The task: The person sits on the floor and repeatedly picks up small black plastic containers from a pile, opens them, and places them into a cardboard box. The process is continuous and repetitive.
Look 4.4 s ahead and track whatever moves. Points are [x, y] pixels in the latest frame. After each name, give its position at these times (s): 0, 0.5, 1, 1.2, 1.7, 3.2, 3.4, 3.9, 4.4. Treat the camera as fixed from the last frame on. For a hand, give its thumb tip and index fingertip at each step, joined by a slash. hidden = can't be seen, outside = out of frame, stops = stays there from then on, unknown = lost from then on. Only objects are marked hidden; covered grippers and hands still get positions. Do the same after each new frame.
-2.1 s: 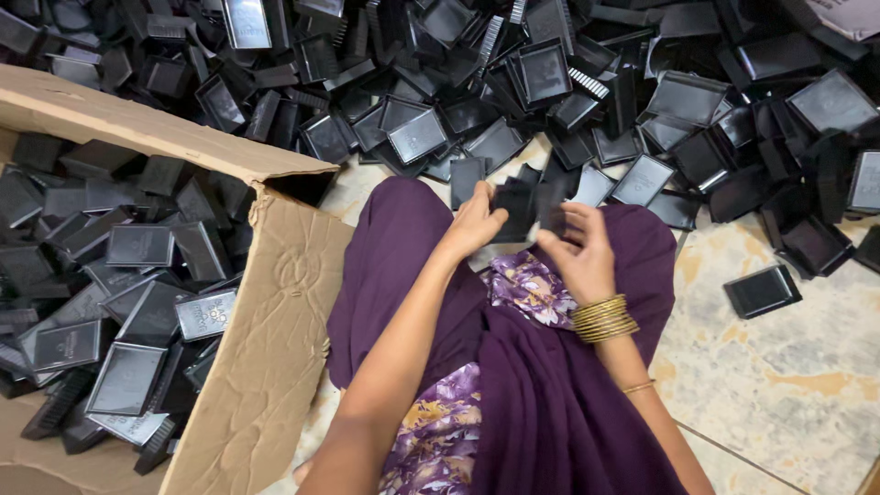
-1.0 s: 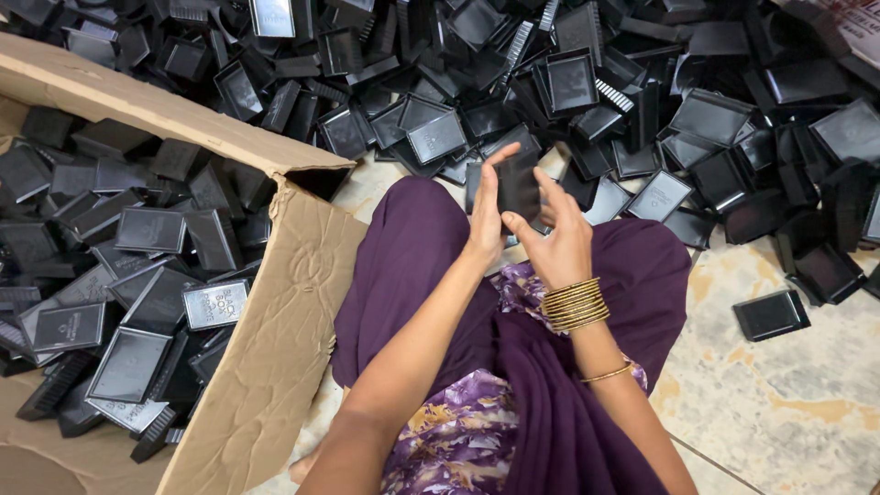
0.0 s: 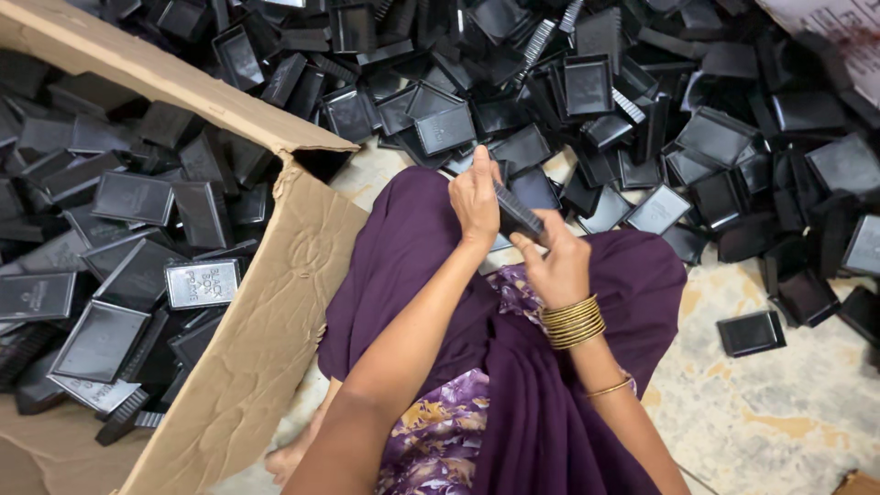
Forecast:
black plastic case: [514, 212] [134, 268] [97, 338] stops
black plastic case: hidden hidden hidden hidden [488, 173] [523, 228] [508, 230] [291, 205] [111, 286]
black plastic case: hidden hidden hidden hidden hidden [537, 79] [537, 79] [537, 79] [521, 92]
left hand: [478, 152]/[497, 186] [425, 156]/[456, 146] [445, 131]/[435, 114] [458, 147]/[445, 97] [471, 149]/[493, 134] [491, 181]/[509, 183] [478, 179]/[489, 196] [438, 167]/[452, 157] [459, 151]/[450, 143]
right hand: [517, 234]/[532, 215] [352, 135]/[343, 49] [526, 117]/[520, 90] [589, 185]/[600, 152] [619, 285]/[647, 263] [523, 248]/[543, 215] [509, 261]/[523, 228] [381, 240]/[387, 164] [520, 114]/[528, 102]

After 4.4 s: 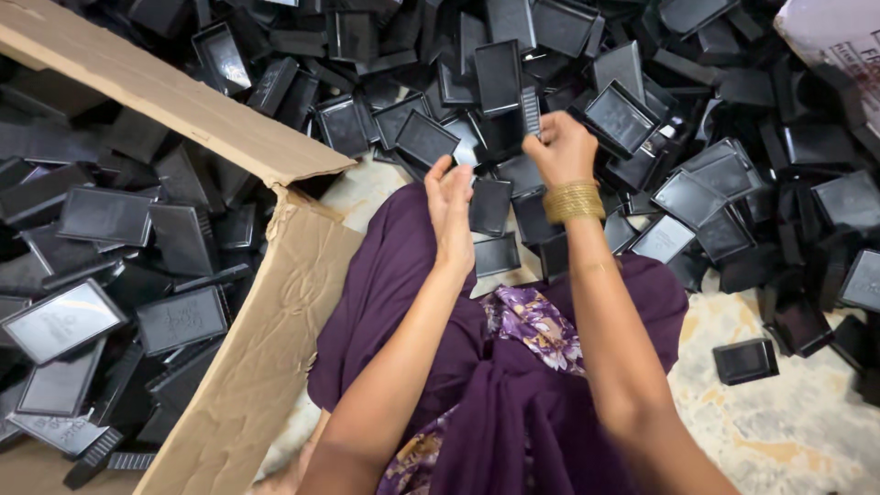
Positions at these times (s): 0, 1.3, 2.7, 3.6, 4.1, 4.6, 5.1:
black plastic case: [531, 113] [467, 195] [506, 211] [496, 235] [295, 214] [93, 410] [93, 410]
black plastic case: hidden hidden hidden hidden hidden [488, 149] [445, 180]
left hand: [463, 172]/[452, 160] [436, 162]/[470, 154] [484, 175]/[516, 165] [474, 182]/[475, 197] [408, 193]/[424, 168] [418, 169]/[440, 164] [419, 164]/[440, 142]
right hand: [528, 134]/[536, 122] [557, 186]/[565, 168] [491, 232]/[531, 183] [492, 263]/[507, 232] [380, 280]/[391, 213] [483, 171]/[491, 157] [531, 187]/[532, 182]

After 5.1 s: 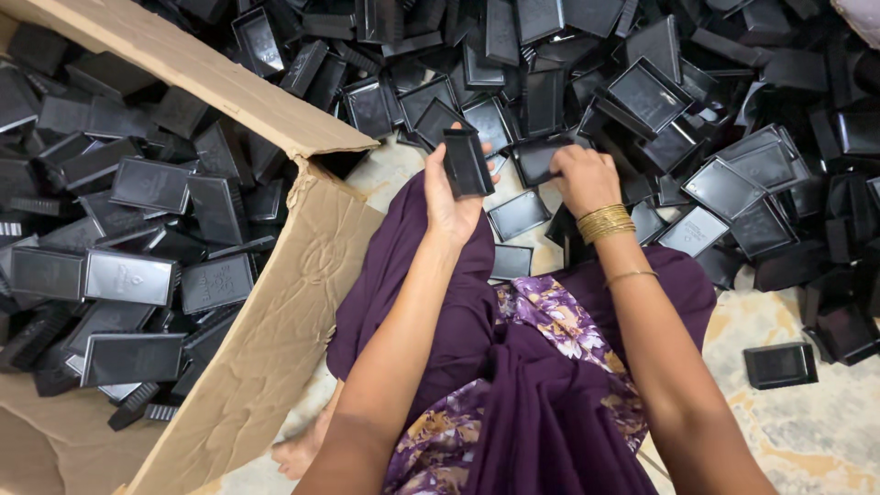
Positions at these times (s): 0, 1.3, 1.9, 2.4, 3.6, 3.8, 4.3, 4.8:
black plastic case: [466, 162] [520, 191] [525, 191] [525, 189] [485, 207] [367, 174] [139, 299] [139, 299]
black plastic case: hidden hidden hidden hidden hidden hidden [638, 99] [522, 168]
left hand: [440, 145]/[462, 124] [491, 149]/[532, 139] [499, 153]/[526, 137] [500, 154]/[527, 141] [425, 155]/[465, 175] [413, 157]/[452, 147] [468, 144]/[492, 149] [512, 159]/[515, 148]
right hand: [555, 173]/[556, 168] [525, 191]/[556, 154] [527, 199]/[557, 162] [521, 199]/[560, 162] [495, 226]/[508, 202] [409, 218]/[411, 158] [639, 118]/[655, 94] [512, 202]/[557, 162]

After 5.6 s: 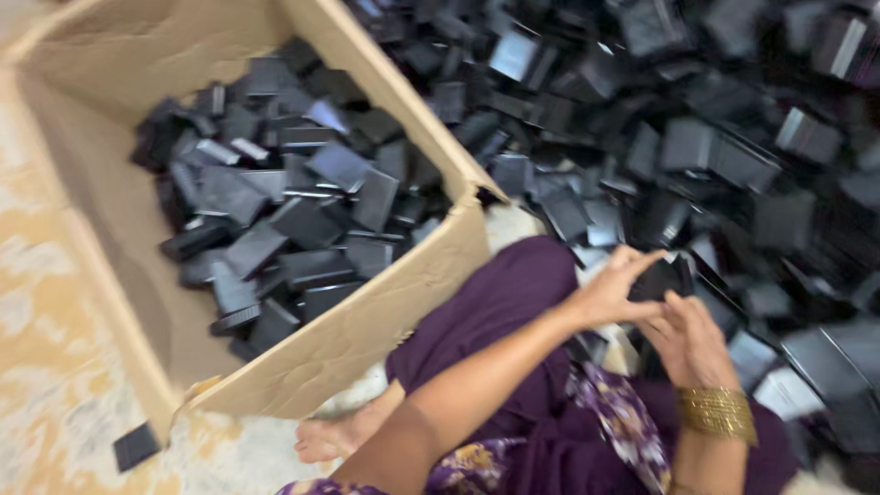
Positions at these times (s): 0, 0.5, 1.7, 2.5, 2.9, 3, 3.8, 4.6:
black plastic case: [660, 279] [637, 280] [604, 299] [423, 273] [335, 260] stops
black plastic case: hidden hidden hidden hidden hidden hidden [606, 230] [648, 303]
left hand: [663, 312]/[662, 250] [636, 257]/[660, 248] [591, 240]/[590, 266] [557, 224]/[580, 236] [575, 234]/[589, 245] [570, 232]/[583, 241] [552, 222]/[558, 217] [651, 278]/[660, 278]
right hand: [687, 294]/[666, 296] [674, 306]/[695, 296] [598, 325]/[618, 311] [687, 244]/[735, 220] [673, 252]/[679, 231] [633, 224]/[650, 214] [629, 215]/[638, 216] [639, 321]/[677, 321]

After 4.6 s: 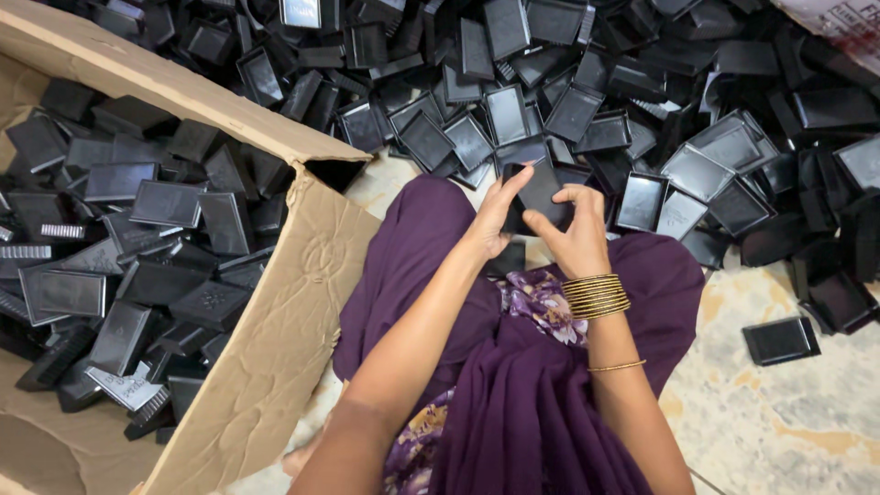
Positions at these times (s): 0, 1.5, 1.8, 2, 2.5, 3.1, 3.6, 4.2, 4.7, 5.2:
black plastic case: [536, 193] [526, 236] [531, 224] [433, 184] [200, 259] stops
black plastic case: hidden [523, 157] [523, 157] [523, 157] [523, 159] [547, 183] [564, 173] [545, 158] [515, 187] [518, 186]
left hand: [526, 169]/[537, 164] [507, 166]/[509, 198] [484, 162]/[511, 185] [472, 170]/[487, 160] [455, 161]/[476, 164] [488, 166]/[497, 168] [499, 168]/[501, 171] [478, 156]/[486, 156] [480, 149]/[516, 136] [492, 150]/[526, 140]
right hand: [533, 213]/[563, 196] [517, 261]/[529, 235] [525, 241]/[536, 221] [459, 236]/[463, 182] [542, 172]/[543, 160] [544, 197]/[565, 159] [572, 176]/[583, 169] [550, 160]/[554, 155] [505, 209]/[528, 184] [511, 205]/[537, 160]

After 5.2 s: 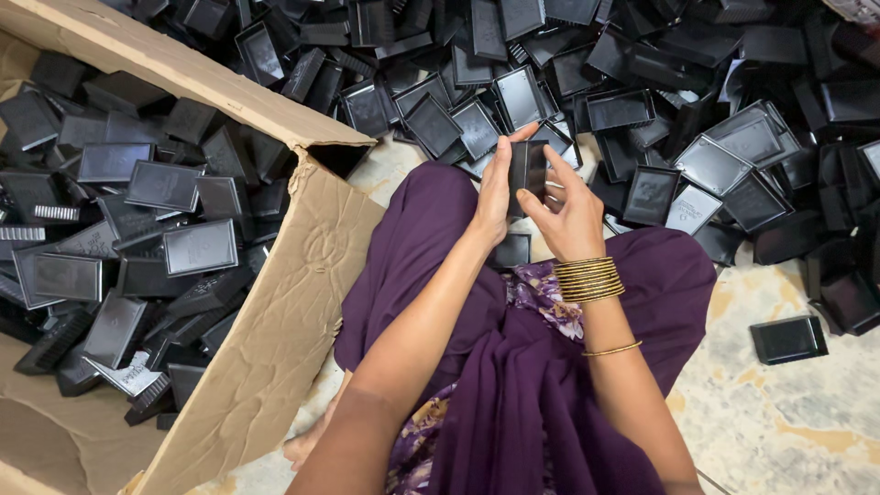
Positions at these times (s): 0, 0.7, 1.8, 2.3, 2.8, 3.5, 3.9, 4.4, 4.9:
black plastic case: [528, 176] [526, 175] [320, 209] hidden hidden hidden hidden hidden hidden
black plastic case: hidden hidden [539, 148] [522, 146] [470, 150] [509, 165] [510, 168] [504, 191] [483, 149]
left hand: [502, 138]/[537, 128] [496, 140]/[535, 132] [421, 155]/[453, 145] [465, 143]/[470, 144] [443, 131]/[453, 115] [481, 133]/[513, 128] [486, 136]/[517, 128] [472, 135]/[486, 164] [406, 148]/[451, 148]
right hand: [520, 196]/[549, 149] [512, 198]/[547, 150] [416, 233]/[419, 172] [525, 165]/[533, 155] [519, 216]/[520, 202] [520, 186]/[544, 149] [500, 191]/[532, 151] [502, 211]/[510, 181] [485, 181]/[502, 145]

